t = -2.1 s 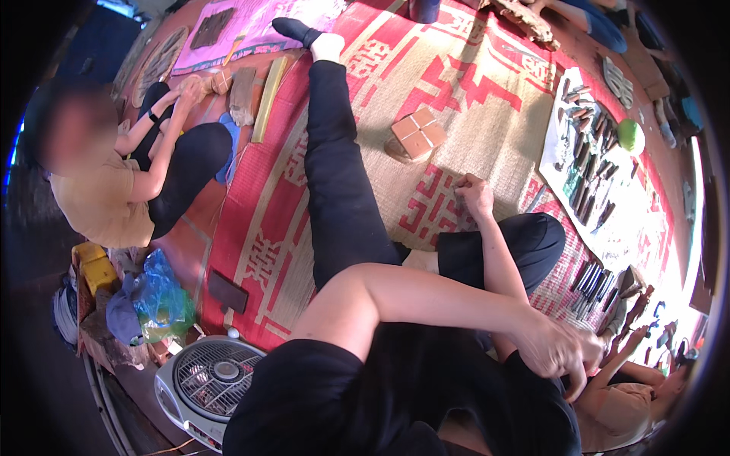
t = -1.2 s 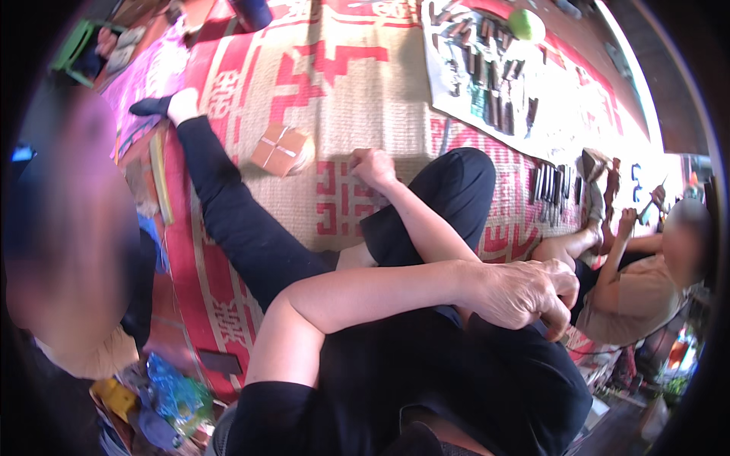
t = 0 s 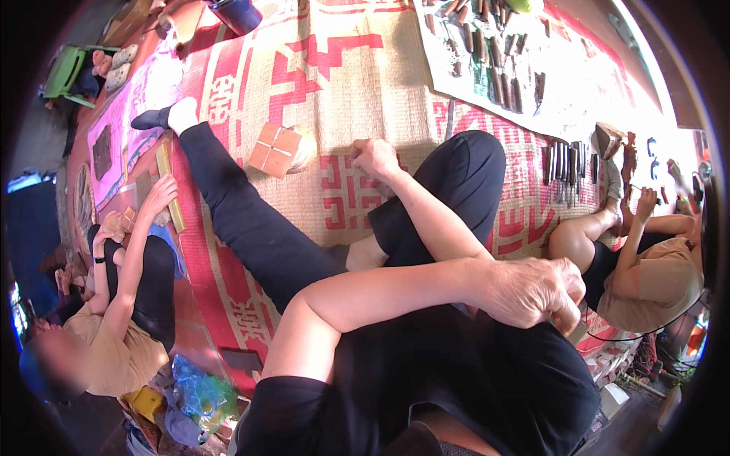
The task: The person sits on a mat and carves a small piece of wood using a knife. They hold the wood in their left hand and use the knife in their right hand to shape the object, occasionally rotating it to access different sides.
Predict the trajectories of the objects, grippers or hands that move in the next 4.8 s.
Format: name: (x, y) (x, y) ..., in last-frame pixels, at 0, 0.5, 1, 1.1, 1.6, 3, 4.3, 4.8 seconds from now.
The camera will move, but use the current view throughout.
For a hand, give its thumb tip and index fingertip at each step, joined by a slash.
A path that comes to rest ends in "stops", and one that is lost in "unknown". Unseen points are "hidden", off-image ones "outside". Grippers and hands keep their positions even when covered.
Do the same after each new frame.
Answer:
carved wooden figurine with square base: (281, 150) (281, 150) (281, 150) (281, 150) (293, 147) (255, 155) (270, 141) (304, 129)
flat steel carving knife: (449, 119) (449, 119) (449, 119) (449, 119) (449, 119) (438, 101) (395, 133) (383, 146)
small dark strip of sandpaper: (352, 156) (352, 155) (351, 156) (354, 156) (371, 127) (393, 105) stops
left hand: (546, 324)/(549, 338) (547, 325)/(549, 337) (549, 321)/(548, 326) (528, 297)/(528, 305) (293, 151)/(275, 117) (234, 151)/(213, 139) (258, 125)/(235, 108) (302, 122)/(277, 94)
right hand: (356, 163)/(355, 159) (359, 162)/(357, 158) (358, 163)/(357, 158) (357, 163)/(356, 158) (367, 133)/(365, 128) (447, 104)/(451, 106) (388, 109)/(388, 113) (370, 128)/(367, 118)

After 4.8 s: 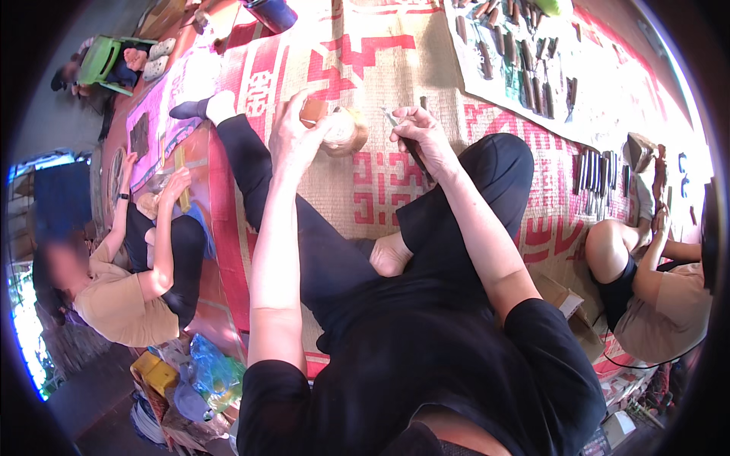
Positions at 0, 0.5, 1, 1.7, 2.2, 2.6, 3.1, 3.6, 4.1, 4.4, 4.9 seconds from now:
carved wooden figurine with square base: (335, 125) (342, 131) (336, 133) (348, 143) (350, 142) (346, 138) stops
flat steel carving knife: (409, 145) (399, 119) (421, 111) (428, 109) (424, 107) (421, 98) (406, 110) (406, 112) (409, 111) stops
left hand: (332, 119)/(308, 91) (332, 114)/(310, 97) (321, 121)/(295, 109) (324, 136)/(315, 141) (324, 135)/(315, 132) (317, 122)/(311, 122) (313, 116)/(306, 117) (311, 124)/(306, 126) (314, 123)/(309, 125) (321, 120)/(313, 121) (322, 124)/(316, 125)
right hand: (399, 127)/(397, 117) (407, 120)/(389, 108) (404, 115)/(403, 118) (402, 118)/(407, 122) (401, 118)/(403, 117) (394, 110)/(399, 109) (378, 124)/(385, 120) (378, 126)/(381, 119) (381, 123)/(383, 116) (385, 119)/(387, 115) (387, 117)/(389, 113)

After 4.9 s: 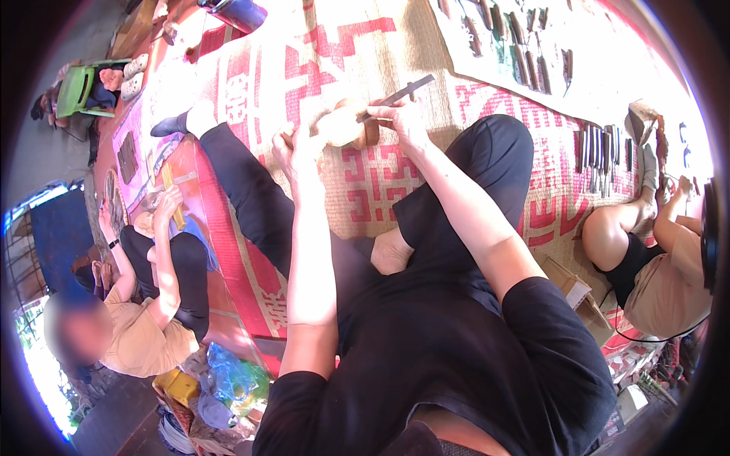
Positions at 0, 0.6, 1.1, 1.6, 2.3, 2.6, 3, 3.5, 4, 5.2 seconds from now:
left hand: (304, 125)/(298, 126) (305, 128)/(295, 128) (312, 126)/(304, 126) (313, 126)/(303, 125) (322, 127)/(304, 125) (325, 128)/(306, 124) (319, 129)/(303, 126) (318, 125)/(304, 124) (315, 124)/(302, 125) (304, 127)/(296, 128)
right hand: (373, 108)/(374, 102) (370, 112)/(373, 106) (372, 110)/(373, 104) (375, 105)/(381, 104) (380, 103)/(387, 101) (383, 103)/(390, 100) (380, 106)/(387, 104) stops

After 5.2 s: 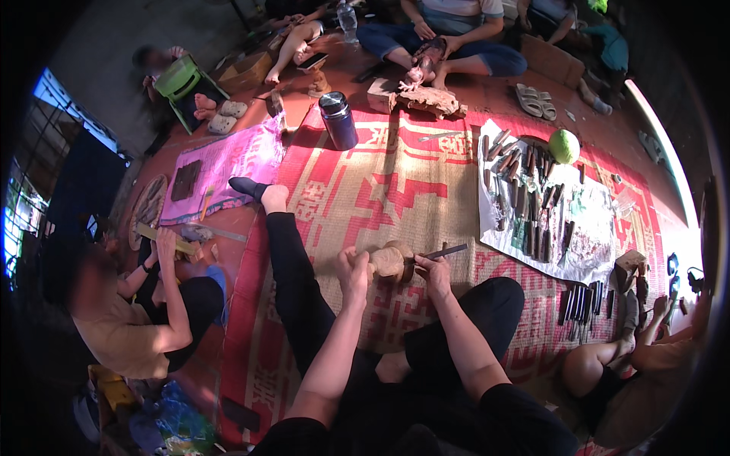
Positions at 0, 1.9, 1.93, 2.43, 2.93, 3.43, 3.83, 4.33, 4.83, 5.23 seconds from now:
carved wooden figurine with square base: (384, 262) (388, 264) (388, 264) (391, 268) stops
left hand: (365, 251)/(355, 249) (373, 284)/(356, 246) (373, 284)/(356, 247) (374, 288)/(364, 257) (373, 289)/(369, 259) (373, 290)/(370, 261) (376, 293)/(376, 264) (376, 293)/(377, 266) (376, 296)/(374, 268) (373, 294)/(369, 265)

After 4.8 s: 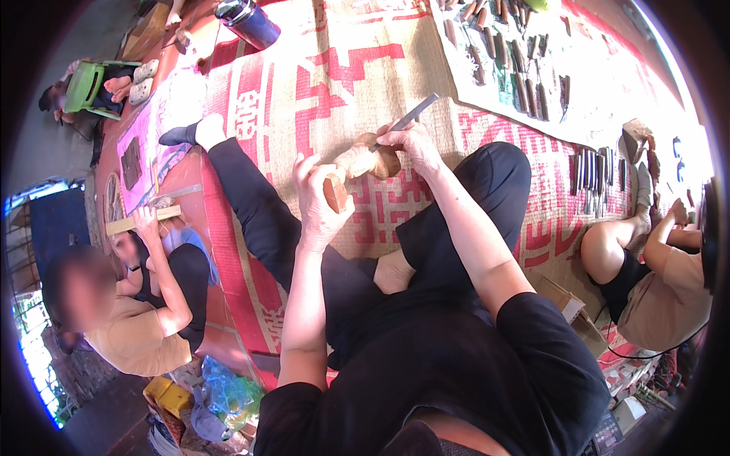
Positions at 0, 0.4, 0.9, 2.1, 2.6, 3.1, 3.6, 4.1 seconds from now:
left hand: (346, 196)/(329, 166) (343, 194)/(323, 165) (347, 195)/(330, 166) (351, 205)/(346, 181) (351, 204)/(344, 179) (348, 201)/(331, 174) (346, 197)/(328, 166) (344, 193)/(320, 160)

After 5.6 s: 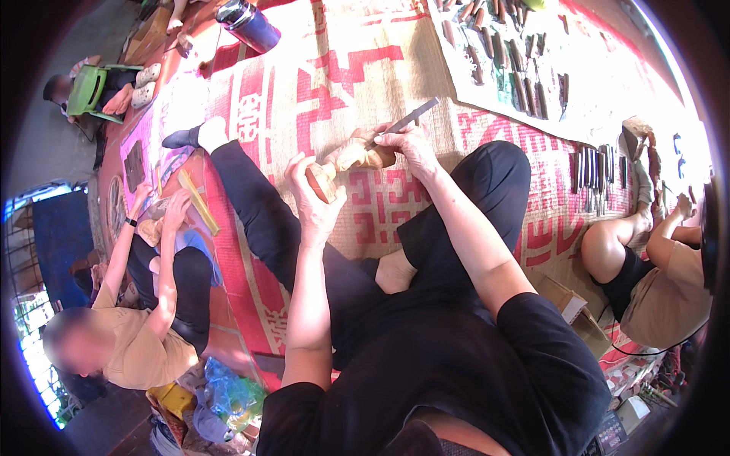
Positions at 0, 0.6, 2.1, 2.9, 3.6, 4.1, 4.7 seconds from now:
left hand: (340, 189)/(312, 159) (339, 188)/(307, 156) (337, 187)/(303, 157) (336, 186)/(301, 156) stops

